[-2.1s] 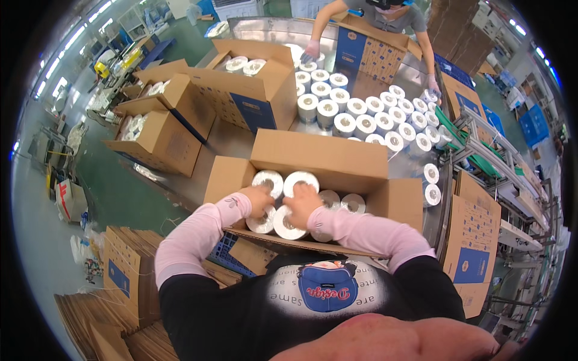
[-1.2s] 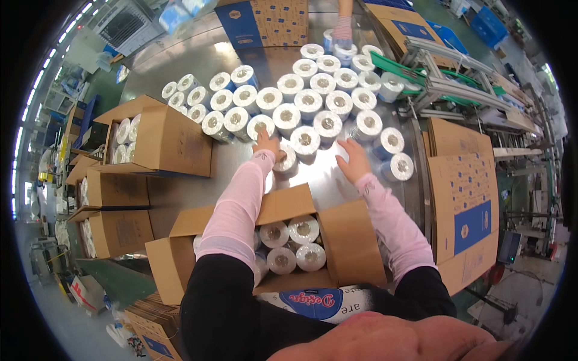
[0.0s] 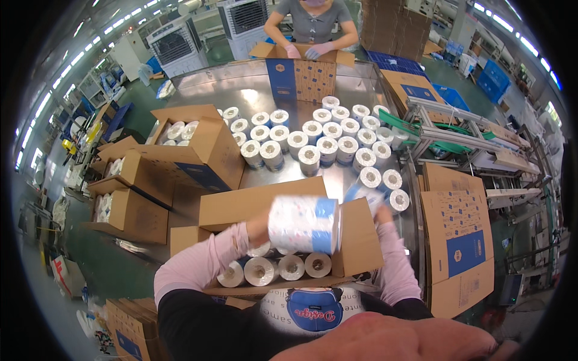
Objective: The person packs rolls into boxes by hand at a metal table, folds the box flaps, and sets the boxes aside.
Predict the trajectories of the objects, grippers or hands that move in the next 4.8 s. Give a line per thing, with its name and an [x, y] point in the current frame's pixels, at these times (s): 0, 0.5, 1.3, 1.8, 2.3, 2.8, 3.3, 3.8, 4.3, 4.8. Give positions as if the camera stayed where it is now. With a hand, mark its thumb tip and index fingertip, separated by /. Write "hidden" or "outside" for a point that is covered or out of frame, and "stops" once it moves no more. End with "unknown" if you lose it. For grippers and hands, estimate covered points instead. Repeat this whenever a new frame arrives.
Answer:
brown and blue cardboard box: [275, 239] [275, 239] [275, 239] [275, 239] [275, 239] [275, 239] [275, 239] [277, 258] [292, 243] [292, 243]
pair of wrapped paper rolls: [303, 225] [282, 259] [287, 249] [287, 249] [287, 249] [287, 249] [287, 249] hidden hidden hidden
pair of wrapped paper rolls: [366, 199] [315, 255] [316, 244] [316, 244] [316, 244] [316, 244] [316, 244] [316, 244] hidden hidden
pair of wrapped paper rolls: [290, 156] [290, 156] [290, 156] [285, 158] [285, 172] [261, 191] [216, 254] stops
pair of wrapped paper rolls: [381, 180] [381, 180] [381, 180] [378, 184] [368, 237] [380, 169] [252, 249] [247, 248] stops
pair of wrapped paper rolls: hidden hidden hidden hidden [329, 157] [329, 157] [329, 157] [329, 157] [340, 165] [329, 181]
pair of wrapped paper rolls: hidden hidden hidden hidden [367, 165] [367, 165] [367, 165] [367, 165] [375, 162] [369, 188]
left hand: [294, 211]/[307, 208] [283, 269]/[290, 257] [310, 179]/[310, 170] [299, 163]/[286, 159] [292, 174]/[279, 169] [266, 205]/[279, 185] [223, 260]/[230, 246] [277, 216]/[274, 213] [348, 169]/[339, 159] [330, 184]/[332, 177]
right hand: [368, 216]/[369, 207] [316, 267]/[314, 260] [382, 192]/[387, 180] [370, 184]/[380, 169] [348, 236]/[354, 230] [387, 173]/[377, 165] [251, 262]/[236, 248] [324, 240]/[329, 220] [380, 170]/[380, 155] [360, 191]/[366, 186]

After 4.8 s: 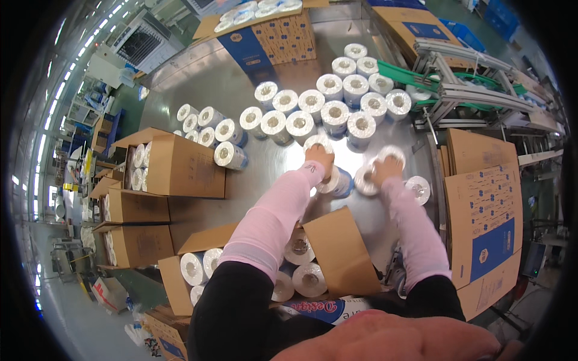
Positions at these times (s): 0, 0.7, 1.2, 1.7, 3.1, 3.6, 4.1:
brown and blue cardboard box: [284, 264] [284, 264] [284, 264] [257, 272] [227, 280] [163, 227] [160, 195]
pair of wrapped paper rolls: [326, 166] [257, 261] [269, 273] [282, 274] hidden hidden hidden
pair of wrapped paper rolls: [379, 170] [397, 181] [309, 271] [324, 275] hidden hidden hidden
left hand: [328, 172]/[329, 159] [243, 263]/[260, 246] [248, 291]/[254, 270] [185, 286]/[175, 276] [227, 301]/[201, 289] [168, 224]/[167, 229] [187, 220]/[182, 216]
right hand: [368, 175]/[376, 166] [414, 195]/[409, 177] [307, 291]/[299, 279] [378, 261]/[378, 263] [300, 291]/[296, 275] [191, 226]/[180, 206] [241, 227]/[238, 211]

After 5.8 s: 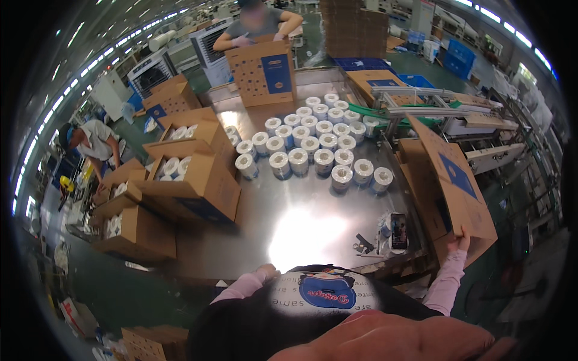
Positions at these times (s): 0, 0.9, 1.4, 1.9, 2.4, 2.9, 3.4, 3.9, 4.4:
brown and blue cardboard box: [453, 185] [240, 230] [292, 201] [262, 229] [249, 231] [261, 218] [251, 223] [312, 216] [238, 229]
left hand: [275, 275]/[271, 276] [205, 167]/[202, 169] [237, 148]/[226, 133] [221, 178]/[204, 169] [208, 232]/[202, 222] [249, 289]/[243, 256] [210, 200]/[194, 191] [252, 246]/[260, 242] [291, 217]/[290, 194]
right hand: [455, 226]/[453, 223] [343, 222]/[329, 215] [387, 173]/[372, 159] [359, 246]/[352, 232] [322, 202]/[339, 201] [313, 232]/[315, 228] [317, 178]/[313, 150] [402, 172]/[389, 174] [335, 186]/[331, 185]

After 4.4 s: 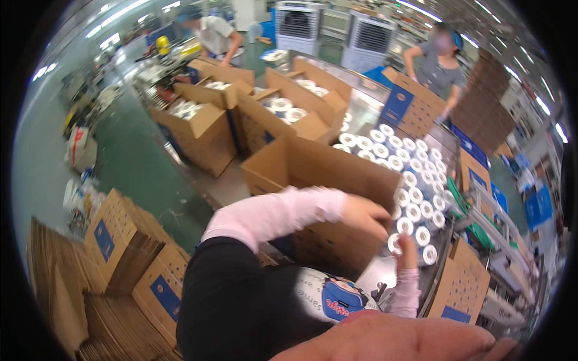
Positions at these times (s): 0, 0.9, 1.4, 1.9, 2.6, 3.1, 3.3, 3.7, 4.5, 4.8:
brown and blue cardboard box: [321, 208] [337, 231] [348, 231] [344, 238] [344, 222] [343, 223] [340, 226] [336, 239] stops
left hand: [379, 237]/[386, 218] [289, 190]/[295, 195] [332, 176]/[327, 170] [333, 180]/[318, 173] [336, 208]/[337, 186] [336, 209]/[328, 196] [335, 210]/[325, 199] [336, 211]/[329, 198] stops
right hand: [407, 237]/[402, 233] [394, 267]/[399, 257] [411, 226]/[423, 223] [388, 231]/[401, 214] [382, 233]/[389, 212] [383, 233]/[387, 214] [383, 233]/[387, 221] [382, 235]/[387, 227] [383, 233]/[388, 221] [384, 233]/[388, 221]

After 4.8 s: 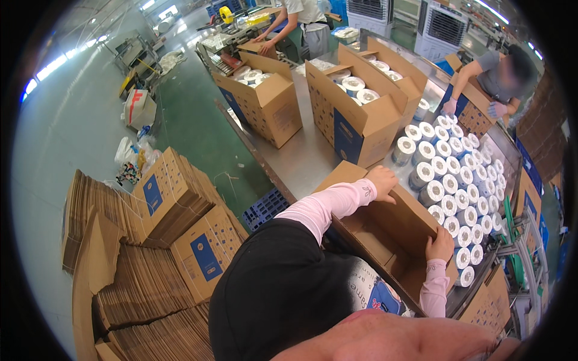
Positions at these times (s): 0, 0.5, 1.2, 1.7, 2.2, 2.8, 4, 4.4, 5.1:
pair of wrapped paper rolls: hidden hidden [438, 207] [432, 215] [429, 217] [425, 217] [434, 204] [431, 204] [387, 248]
pair of wrapped paper rolls: hidden hidden [463, 269] [463, 269] [455, 277] [466, 262] [434, 274] [477, 254] [405, 264]
left hand: [394, 202]/[390, 186] [395, 202]/[394, 185] [437, 226]/[448, 211] [432, 227]/[445, 217] [422, 228]/[435, 224] [423, 222]/[424, 221] [435, 202]/[433, 200] [441, 206]/[447, 200] [429, 214]/[439, 209]
right hand: [432, 238]/[439, 227] [432, 238]/[438, 226] [427, 228]/[431, 221] [459, 259]/[470, 256] [446, 275]/[456, 269] [458, 266]/[469, 252] [428, 272]/[435, 268] [483, 261]/[485, 250] [441, 290]/[444, 286]

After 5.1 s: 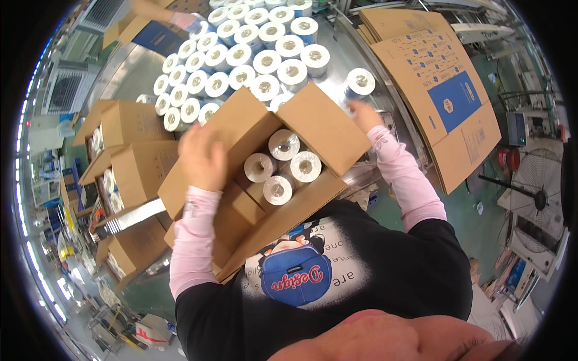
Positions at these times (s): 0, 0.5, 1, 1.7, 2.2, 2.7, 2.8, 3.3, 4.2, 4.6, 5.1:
brown and blue cardboard box: [262, 180] [262, 180] [262, 180] [262, 180] [262, 180] [242, 189] [256, 191] [249, 183] stops
pair of wrapped paper rolls: hidden [270, 105] [276, 105] [158, 126] [206, 244] [235, 213] [235, 213] [235, 213] [235, 213] hidden hidden
pair of wrapped paper rolls: hidden [308, 98] [307, 90] [323, 36] [239, 202] [253, 196] [253, 196] [253, 196] [253, 196] hidden hidden
pair of wrapped paper rolls: hidden hidden [197, 117] [197, 117] [197, 117] [197, 117] [197, 117] [203, 115] [182, 207] [214, 227] hidden
pair of wrapped paper rolls: hidden hidden hidden hidden hidden hidden [243, 93] [262, 90] [238, 123] [233, 213] [230, 205]
left hand: [225, 147]/[222, 130] [274, 117]/[271, 98] [283, 115]/[278, 103] [152, 136]/[158, 118] [216, 254]/[211, 240] [222, 197]/[224, 184] [195, 168]/[197, 158] [212, 119]/[204, 110] [174, 207]/[174, 191] [224, 230]/[223, 217] [232, 114]/[226, 100]
right hand: [348, 116]/[345, 110] [310, 96]/[303, 91] [310, 102]/[301, 98] [338, 49]/[328, 49] [247, 208]/[238, 204] [253, 147]/[233, 142] [273, 130]/[256, 119] [272, 97]/[259, 90] [246, 113]/[228, 112] [246, 222]/[236, 215] [276, 135]/[267, 113]

